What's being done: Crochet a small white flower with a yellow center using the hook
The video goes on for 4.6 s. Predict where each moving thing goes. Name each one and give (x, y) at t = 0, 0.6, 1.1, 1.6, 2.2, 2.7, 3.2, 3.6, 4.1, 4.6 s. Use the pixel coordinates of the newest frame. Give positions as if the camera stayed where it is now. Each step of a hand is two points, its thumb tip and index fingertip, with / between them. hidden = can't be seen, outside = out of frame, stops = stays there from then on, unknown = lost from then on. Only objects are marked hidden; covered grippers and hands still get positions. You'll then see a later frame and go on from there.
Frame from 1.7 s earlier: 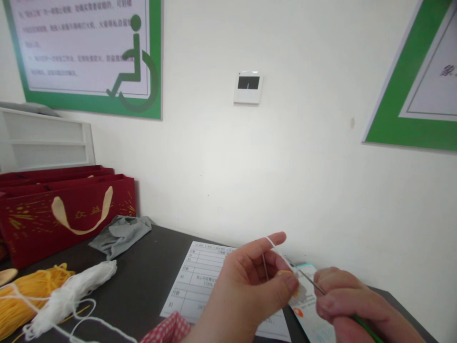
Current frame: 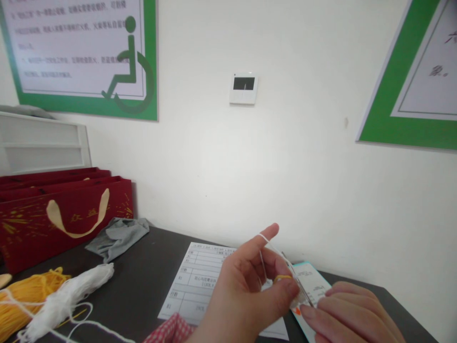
green-handled crochet hook: hidden hidden (366, 304) outside outside outside outside outside outside outside
white and yellow crochet flower: (294, 291) (290, 285) (296, 293) (331, 333) outside outside outside outside outside outside
left hand: (301, 281)/(276, 226) (292, 276)/(268, 223) (301, 277)/(276, 230) (333, 322)/(305, 272) (264, 321)/(270, 303) outside/(285, 332) outside/(271, 322) outside/(270, 314) outside/(286, 329) outside/(290, 317)

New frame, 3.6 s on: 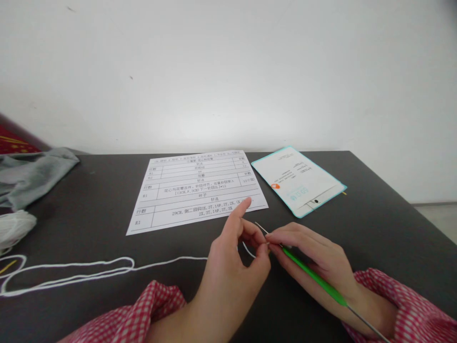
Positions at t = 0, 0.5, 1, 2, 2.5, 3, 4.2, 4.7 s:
green-handled crochet hook: (316, 277) (322, 293) (336, 299) (343, 288) (342, 290) (348, 302) (341, 289) (338, 289)
white and yellow crochet flower: (269, 249) (275, 259) (281, 272) (290, 278) (290, 281) (290, 284) (289, 282) (287, 277)
left hand: (263, 242)/(250, 199) (261, 262)/(268, 207) (265, 265)/(277, 199) (269, 263)/(266, 195) (274, 269)/(275, 198) (264, 273)/(283, 205) (258, 259)/(274, 192) (258, 256)/(274, 192)
right hand: (275, 245)/(264, 244) (274, 251)/(273, 269) (286, 254)/(285, 276) (287, 262)/(295, 275) (285, 266)/(291, 279) (292, 264)/(297, 287) (283, 267)/(282, 273) (281, 266)/(288, 279)

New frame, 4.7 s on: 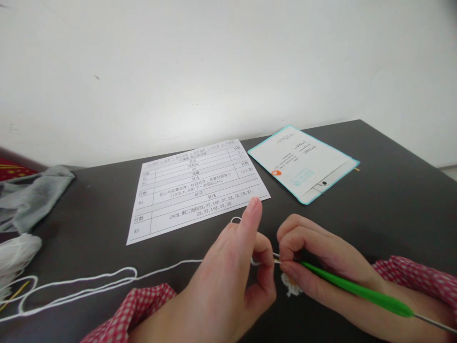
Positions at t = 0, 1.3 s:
green-handled crochet hook: (356, 289) (342, 300)
white and yellow crochet flower: (291, 282) (286, 270)
left hand: (258, 257)/(262, 188) (256, 269)/(251, 203)
right hand: (287, 264)/(295, 280) (294, 262)/(288, 272)

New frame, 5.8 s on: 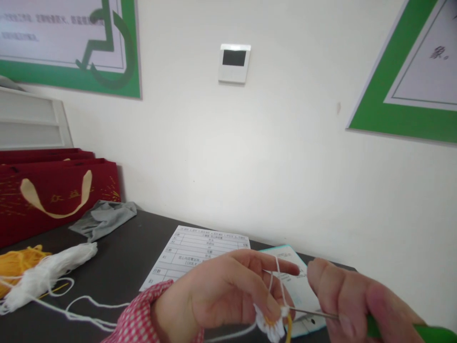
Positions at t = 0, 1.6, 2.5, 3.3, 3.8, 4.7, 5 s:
green-handled crochet hook: (400, 332) (405, 340) (401, 326) (412, 338) (345, 281) (334, 277) (342, 278)
white and yellow crochet flower: (272, 322) (268, 318) (264, 315) (265, 309) (268, 309) (265, 301) (277, 284)
left hand: (271, 320)/(306, 275) (268, 321)/(314, 283) (261, 316)/(312, 271) (267, 314)/(312, 266) (270, 318)/(308, 256) (269, 310)/(308, 255) (290, 287)/(285, 230)
right hand: (377, 289)/outside (379, 297)/outside (356, 268)/(343, 339) (367, 283)/outside (311, 244)/(321, 295) (308, 242)/(316, 287) (313, 242)/(318, 279)

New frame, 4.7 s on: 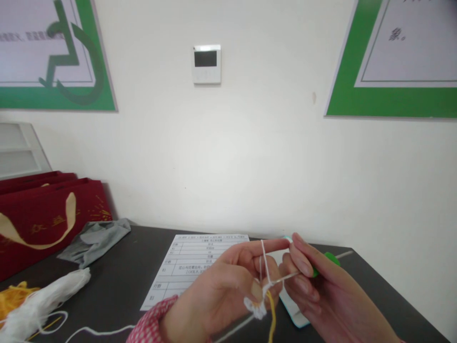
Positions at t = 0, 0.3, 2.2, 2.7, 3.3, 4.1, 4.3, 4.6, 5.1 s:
green-handled crochet hook: (323, 266) (330, 266) (371, 324) (345, 290) (335, 275) (337, 281) (334, 278) (327, 266) (374, 277)
white and yellow crochet flower: (258, 303) (270, 282) (268, 313) (279, 275) (281, 285) (278, 269) (281, 275) (291, 293) (291, 295)
left hand: (262, 311)/(296, 248) (282, 284)/(275, 226) (277, 320)/(293, 259) (290, 277)/(261, 225) (294, 291)/(253, 220) (295, 278)/(249, 216) (299, 279)/(252, 218) (310, 311)/(269, 234) (306, 308)/(289, 249)
right hand: (295, 235)/(308, 279) (301, 235)/(309, 270) (374, 294)/(344, 341) (321, 250)/(306, 288) (310, 247)/(307, 282) (287, 272)/(311, 276) (298, 275)/(311, 275) (317, 230)/(319, 285) (347, 235)/(347, 302)

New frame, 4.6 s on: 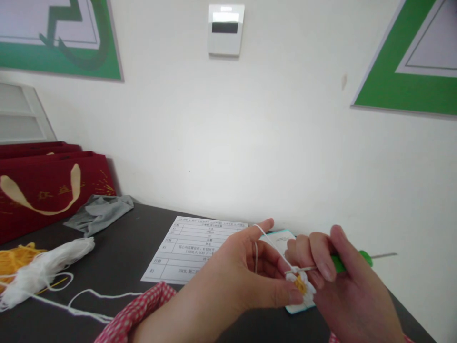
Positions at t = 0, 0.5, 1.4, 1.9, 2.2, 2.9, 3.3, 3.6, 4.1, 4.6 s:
green-handled crochet hook: (346, 262) (406, 280) (378, 293) (366, 289) (357, 277) (363, 284) (363, 282) (366, 284) (357, 276) (360, 283)
white and yellow crochet flower: (298, 283) (301, 286) (297, 272) (289, 261) (289, 266) (295, 266) (291, 266) (292, 268) (291, 271) (285, 262)
left hand: (326, 305)/(276, 224) (320, 301)/(300, 240) (311, 280)/(274, 218) (295, 263)/(261, 207) (297, 262)/(279, 228) (305, 262)/(263, 207) (289, 254)/(257, 195) (288, 255)/(261, 192) (273, 249)/(253, 195) (291, 263)/(256, 201)
right hand: (337, 223)/(335, 279) (376, 232)/(368, 301) (320, 266)/(324, 281) (294, 262)/(315, 273) (298, 264)/(320, 273) (302, 265)/(327, 274) (304, 263)/(329, 274) (301, 266)/(326, 276) (300, 265)/(323, 274) (295, 264)/(320, 276)

